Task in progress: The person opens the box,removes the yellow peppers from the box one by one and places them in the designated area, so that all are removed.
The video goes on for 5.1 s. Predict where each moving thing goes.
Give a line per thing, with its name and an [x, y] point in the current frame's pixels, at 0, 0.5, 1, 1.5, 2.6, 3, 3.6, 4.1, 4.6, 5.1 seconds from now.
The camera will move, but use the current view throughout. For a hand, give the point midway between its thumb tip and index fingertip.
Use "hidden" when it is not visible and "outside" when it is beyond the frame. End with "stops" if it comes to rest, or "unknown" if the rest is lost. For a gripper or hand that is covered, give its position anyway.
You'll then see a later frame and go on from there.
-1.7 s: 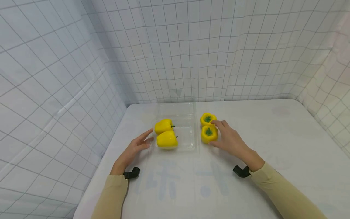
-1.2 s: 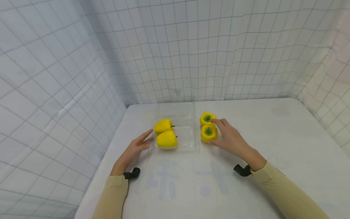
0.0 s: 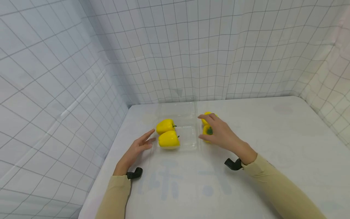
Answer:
yellow bell pepper: [169, 140] [169, 140] [169, 140] [169, 140] [169, 140] [170, 140] [171, 138] [172, 136] [173, 134] [176, 133]
right hand: [193, 128] [184, 128] [176, 130] [171, 132] [164, 137] [164, 137] [165, 136] [166, 135] [167, 133] [169, 133]

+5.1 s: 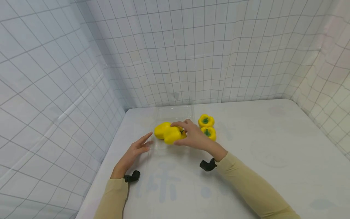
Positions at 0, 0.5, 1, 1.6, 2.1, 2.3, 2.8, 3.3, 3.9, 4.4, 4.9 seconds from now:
yellow bell pepper: [174, 135] [180, 132] [187, 126] [195, 120] [200, 117] [203, 115] [208, 112] [213, 109] [220, 108] [223, 109] [223, 111]
right hand: [167, 135] [173, 132] [180, 126] [189, 120] [194, 116] [196, 114] [202, 112] [206, 109] [213, 107] [216, 109] [216, 110]

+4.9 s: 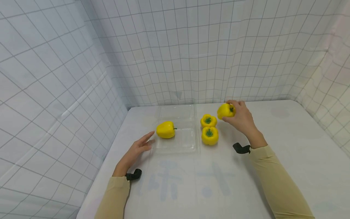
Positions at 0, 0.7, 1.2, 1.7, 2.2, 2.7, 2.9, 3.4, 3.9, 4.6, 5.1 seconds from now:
yellow bell pepper: [226, 111] [227, 114] [226, 117] [225, 118] [224, 119] stops
right hand: [219, 110] [218, 113] [217, 115] [217, 117] [215, 117] [214, 118] [214, 118] [215, 118] [209, 113] [168, 125] [158, 130]

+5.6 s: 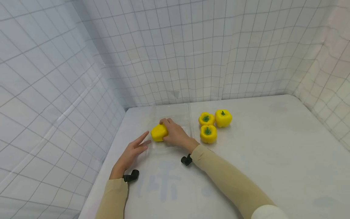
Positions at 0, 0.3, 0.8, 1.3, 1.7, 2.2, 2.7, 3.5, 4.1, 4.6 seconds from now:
yellow bell pepper: [160, 133] [161, 132] [165, 129] [168, 126] [170, 125] [173, 124] [180, 121] [193, 117] [203, 115] [212, 114]
right hand: [156, 131] [156, 130] [158, 127] [160, 125] [161, 124] [165, 123] [171, 120] [184, 116] [194, 114] [203, 113]

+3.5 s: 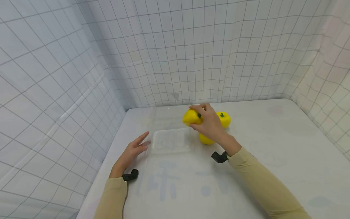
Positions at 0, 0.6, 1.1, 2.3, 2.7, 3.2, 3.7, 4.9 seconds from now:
yellow bell pepper: [192, 118] [202, 116] [211, 116] [225, 123] [227, 128] [227, 132] [225, 134] [224, 133]
right hand: [184, 117] [194, 115] [203, 114] [218, 122] [219, 127] [219, 131] [218, 134] [217, 134]

